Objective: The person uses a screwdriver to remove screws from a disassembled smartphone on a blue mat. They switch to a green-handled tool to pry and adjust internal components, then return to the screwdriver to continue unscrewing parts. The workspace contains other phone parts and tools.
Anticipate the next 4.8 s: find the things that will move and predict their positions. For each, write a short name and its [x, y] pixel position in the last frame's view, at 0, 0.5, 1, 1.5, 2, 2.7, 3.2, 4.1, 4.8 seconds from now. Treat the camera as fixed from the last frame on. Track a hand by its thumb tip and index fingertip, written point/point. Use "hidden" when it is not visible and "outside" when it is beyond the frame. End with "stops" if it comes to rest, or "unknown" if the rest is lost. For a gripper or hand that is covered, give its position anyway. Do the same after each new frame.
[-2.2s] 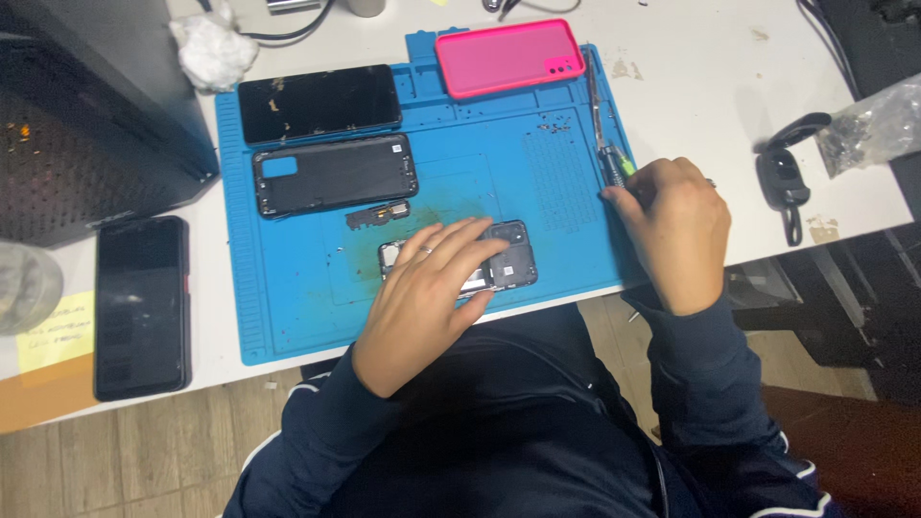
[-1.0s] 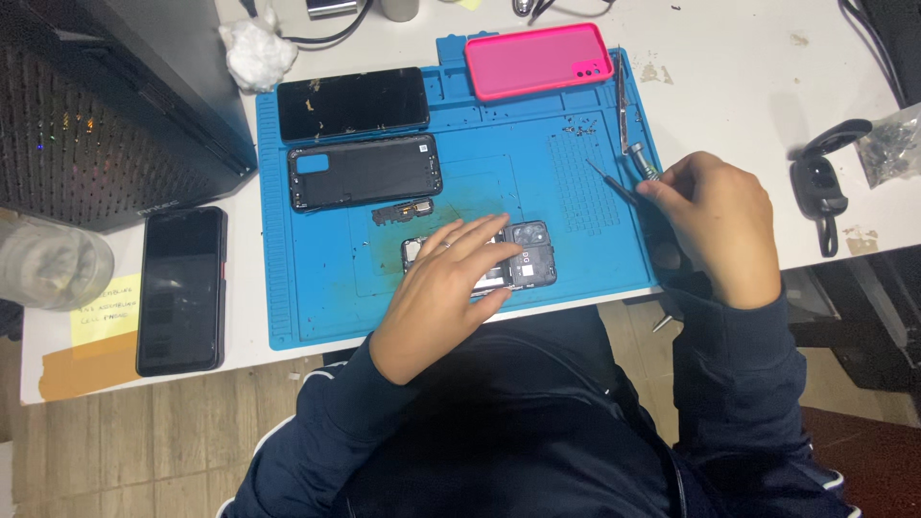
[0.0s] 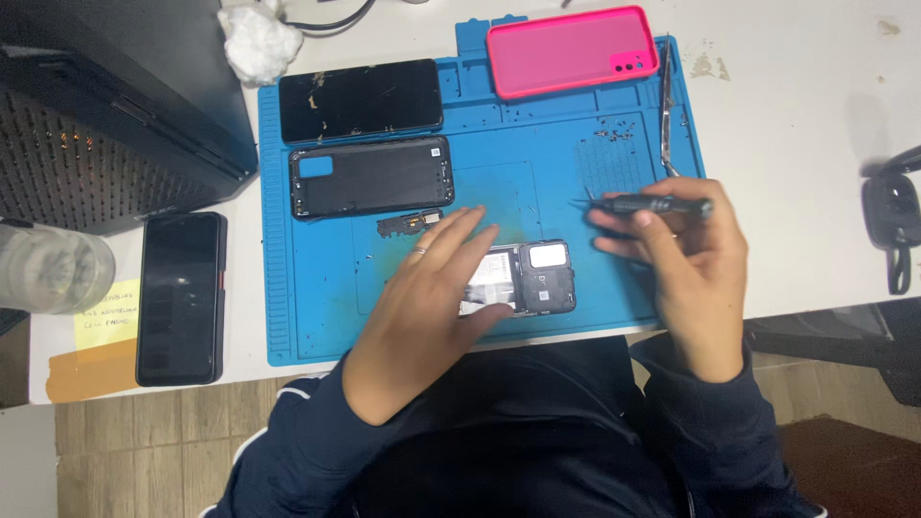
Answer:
black precision screwdriver with ribbed grip: [648, 206] [700, 214] [714, 214] [746, 230] [660, 263] [579, 299] [571, 300] [550, 299] [556, 291]
left hand: [503, 312]/[497, 232] [481, 244]/[540, 231] [466, 220]/[518, 187] [537, 329]/[558, 250] [531, 321]/[557, 247] [524, 316]/[549, 268] [520, 319]/[546, 269] [517, 318]/[529, 294] [518, 316]/[545, 277]
right hand: [638, 215]/[648, 197] [686, 215]/[704, 200] [702, 214]/[720, 204] [735, 229]/[814, 211] [655, 263]/[730, 218] [571, 310]/[621, 281] [568, 311]/[611, 279] [562, 310]/[575, 269] [548, 307]/[580, 263]

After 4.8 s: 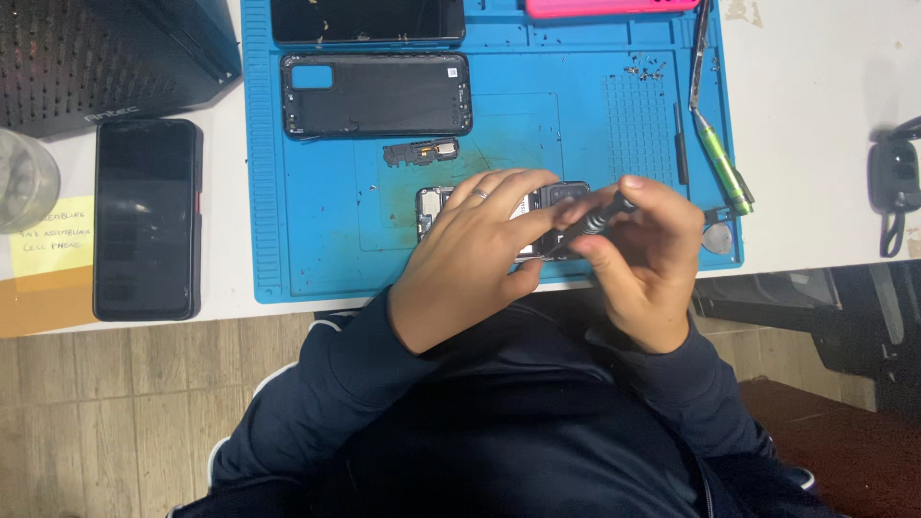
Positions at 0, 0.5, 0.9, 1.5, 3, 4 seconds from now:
left hand: [534, 257]/[568, 215] [537, 258]/[562, 220] [529, 258]/[550, 230] [534, 257]/[571, 212] [540, 264]/[572, 168] [537, 270]/[565, 198]
right hand: [578, 243]/[626, 191] [594, 240]/[612, 197] [589, 237]/[606, 187] [556, 248]/[615, 191] [585, 240]/[629, 179] [598, 232]/[624, 191]

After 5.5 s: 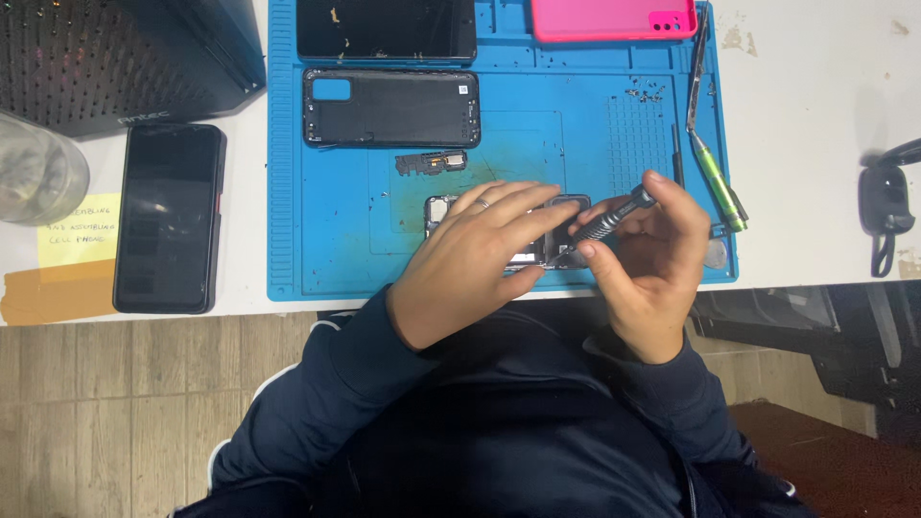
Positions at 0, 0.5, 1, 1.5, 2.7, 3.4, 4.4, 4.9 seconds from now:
black precision screwdriver with ribbed grip: [602, 226] [590, 246] [591, 235] [605, 256] [595, 237] [605, 249] [581, 256] [592, 253]
right hand: [583, 241]/[648, 184] [580, 272]/[628, 223] [579, 254]/[628, 199] [607, 257]/[629, 235] [596, 251]/[641, 201] [590, 257]/[657, 229] [557, 264]/[608, 233] [571, 269]/[633, 228]

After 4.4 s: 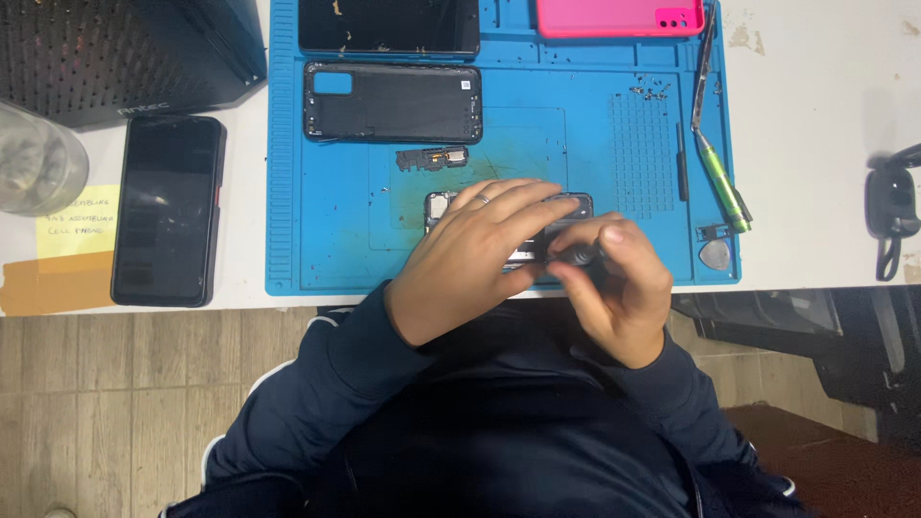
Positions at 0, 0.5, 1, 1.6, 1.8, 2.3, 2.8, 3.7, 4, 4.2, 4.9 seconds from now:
black precision screwdriver with ribbed grip: [580, 255] [591, 252] [592, 248] [601, 239] [624, 239] [625, 237] [608, 240] [599, 245] stops
right hand: [556, 262]/[608, 231] [570, 267]/[634, 226] [584, 267]/[633, 221] [589, 254]/[643, 210] [606, 248]/[683, 210] [607, 244]/[686, 211] [591, 254]/[653, 211] [579, 257]/[643, 219] [577, 257]/[641, 213] [593, 258]/[640, 211] [576, 257]/[638, 212]

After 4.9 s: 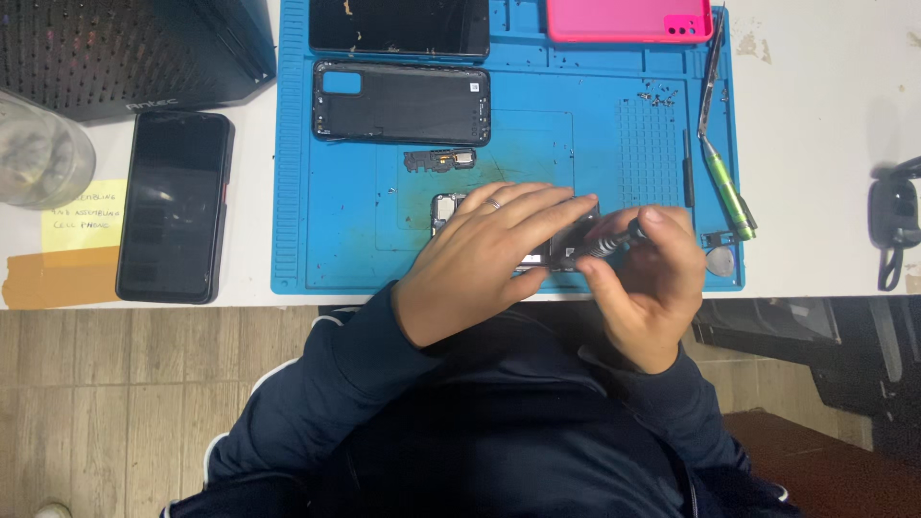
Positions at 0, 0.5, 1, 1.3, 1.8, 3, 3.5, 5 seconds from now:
black precision screwdriver with ribbed grip: [604, 246] [599, 245] [599, 247] [597, 246] [599, 247] [651, 240] [679, 246] [663, 201]
black plastic motherboard cover: [573, 237] [573, 237] [573, 237] [573, 237] [573, 237] [573, 237] [573, 237] [594, 219]
left hand: [544, 270]/[591, 205] [549, 272]/[588, 203] [546, 274]/[591, 200] [541, 269]/[591, 199] [541, 272]/[594, 199] [559, 282]/[607, 196] [568, 271]/[614, 188] [582, 260]/[600, 190]
right hand: [583, 259]/[649, 216] [584, 269]/[644, 220] [592, 268]/[642, 223] [578, 264]/[647, 214] [581, 263]/[643, 219] [627, 248]/[714, 209] [656, 250]/[755, 219] [666, 213]/[627, 204]

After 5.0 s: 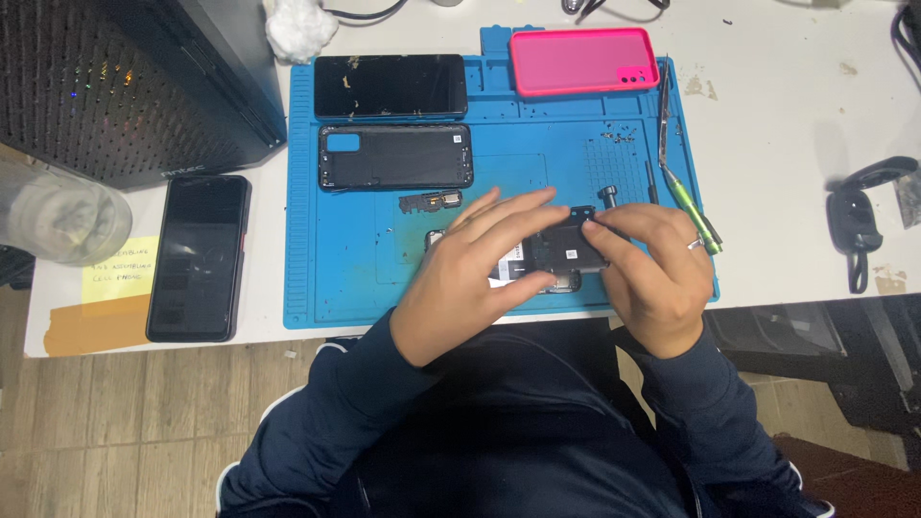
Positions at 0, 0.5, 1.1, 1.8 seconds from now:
black plastic motherboard cover: [567, 242] [573, 237] [648, 210] [637, 196]
left hand: [556, 276]/[563, 214] [560, 250]/[561, 249] [545, 171]/[553, 181] [635, 187]/[642, 169]
right hand: [624, 230]/[589, 225] [614, 233]/[589, 227] [680, 208]/[663, 204] [658, 203]/[671, 183]

